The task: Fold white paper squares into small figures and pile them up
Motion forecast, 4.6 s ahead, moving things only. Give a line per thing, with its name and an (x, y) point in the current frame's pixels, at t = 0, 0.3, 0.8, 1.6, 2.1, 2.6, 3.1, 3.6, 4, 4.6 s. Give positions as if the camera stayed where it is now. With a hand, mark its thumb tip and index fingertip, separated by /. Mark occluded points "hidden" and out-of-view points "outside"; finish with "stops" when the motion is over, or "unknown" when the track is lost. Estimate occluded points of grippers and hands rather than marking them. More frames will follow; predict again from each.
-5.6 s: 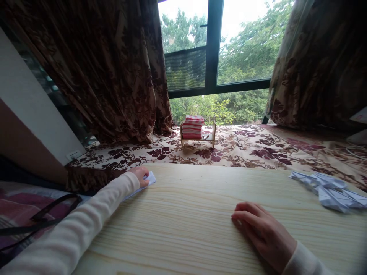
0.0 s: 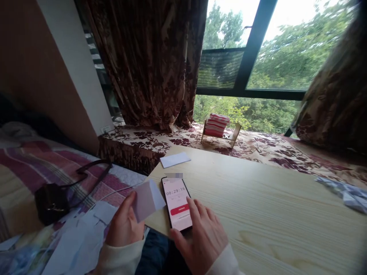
white paper square: (147, 200) (151, 202) (149, 205) (135, 194) (135, 190) (264, 192) (262, 194) (259, 198) (255, 193) (259, 195)
black smartphone: (177, 203) (174, 203) (172, 204) (158, 198) (158, 192) stops
left hand: (136, 192)/(143, 184) (139, 195)/(144, 185) (136, 198)/(143, 188) (123, 188)/(131, 178) (124, 185)/(131, 180) (259, 175)/(260, 186) (262, 183)/(255, 186) (266, 186)/(255, 188) (259, 180)/(249, 182) (260, 182)/(252, 183)
right hand: (177, 231)/(186, 197) (178, 247)/(184, 210) (181, 246)/(181, 212) (162, 234)/(160, 204) (182, 226)/(181, 199) (273, 181)/(261, 183) (274, 186)/(266, 192) (271, 190)/(267, 201) (272, 190)/(267, 202) (273, 189)/(271, 200)

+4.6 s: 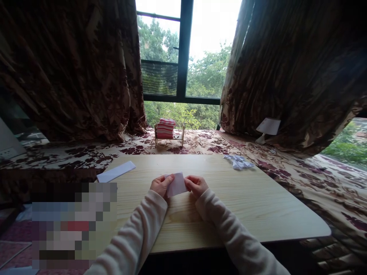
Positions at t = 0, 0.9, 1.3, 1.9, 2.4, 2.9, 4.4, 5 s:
white paper square: (177, 185) (182, 193) (187, 187) (182, 192) (176, 178) (177, 178) (178, 179) (183, 185)
left hand: (175, 175)/(175, 177) (182, 179)/(181, 182) (173, 176)/(173, 180) (179, 180)/(180, 185) (167, 172)/(167, 172) (177, 176)/(175, 178) (178, 178)/(176, 180) (180, 181)/(176, 174)
right hand: (183, 178)/(184, 186) (182, 179)/(182, 182) (188, 177)/(188, 181) (183, 178)/(182, 182) (190, 171)/(186, 180) (184, 177)/(184, 180) (186, 177)/(186, 174) (187, 175)/(187, 176)

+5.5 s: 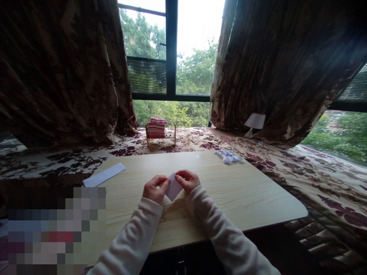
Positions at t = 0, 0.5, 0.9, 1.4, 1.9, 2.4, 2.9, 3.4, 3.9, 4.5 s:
white paper square: (173, 187) (173, 188) (173, 188) (173, 189) (177, 186) (176, 186) (176, 182) (178, 179) stops
left hand: (170, 180)/(169, 181) (170, 181)/(168, 182) (170, 181)/(168, 183) (170, 181)/(168, 183) (172, 181)/(170, 181) (171, 180)/(171, 182) (173, 180)/(175, 181) (176, 183)/(175, 186) (175, 181)/(175, 189) (178, 185)/(177, 192)
right hand: (175, 176)/(175, 176) (175, 177)/(174, 174) (174, 177)/(174, 176) (174, 177)/(173, 177) (180, 173)/(179, 175) (178, 173)/(178, 176) (181, 170)/(181, 173) (184, 168)/(184, 171) stops

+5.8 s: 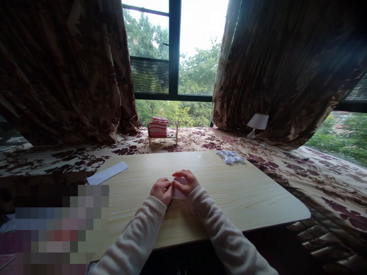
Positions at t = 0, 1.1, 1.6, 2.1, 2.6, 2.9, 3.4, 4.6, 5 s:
white paper square: (179, 189) (181, 189) (177, 181) (168, 174) (168, 174) (169, 174) stops
left hand: (175, 184)/(176, 192) (174, 181)/(176, 186) (169, 176)/(169, 181) (167, 175)/(168, 175) (166, 174)/(168, 175) (167, 175)/(168, 175) (164, 172)/(164, 173) (167, 175)/(163, 172) (164, 173)/(164, 175)
right hand: (174, 182)/(172, 178) (178, 175)/(178, 177) (179, 172)/(177, 176) (181, 168)/(178, 173) (180, 171)/(179, 172) (179, 173)/(181, 171) (181, 170)/(179, 175) stops

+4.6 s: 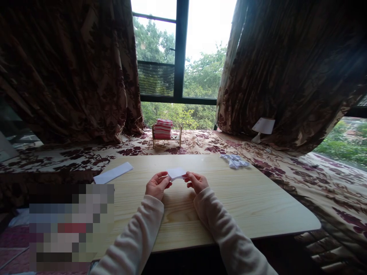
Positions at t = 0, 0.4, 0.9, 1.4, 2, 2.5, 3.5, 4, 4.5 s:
white paper square: (177, 173) (176, 174) (174, 175) (174, 175) (174, 177) (175, 177) (173, 181) (171, 187) (170, 193)
left hand: (172, 177)/(167, 174) (169, 175)/(169, 177) (172, 177)/(169, 179) (172, 178)/(169, 180) (173, 178)/(169, 182) (174, 179)/(170, 182) (167, 174)/(168, 176) (173, 177)/(172, 180) (174, 179)/(173, 182)
right hand: (187, 172)/(183, 176) (186, 172)/(182, 176) (183, 175)/(182, 178) (185, 174)/(184, 178) (183, 176)/(185, 177) (181, 177)/(182, 183) (177, 182)/(180, 188) (177, 185)/(178, 190) (174, 191)/(177, 194)

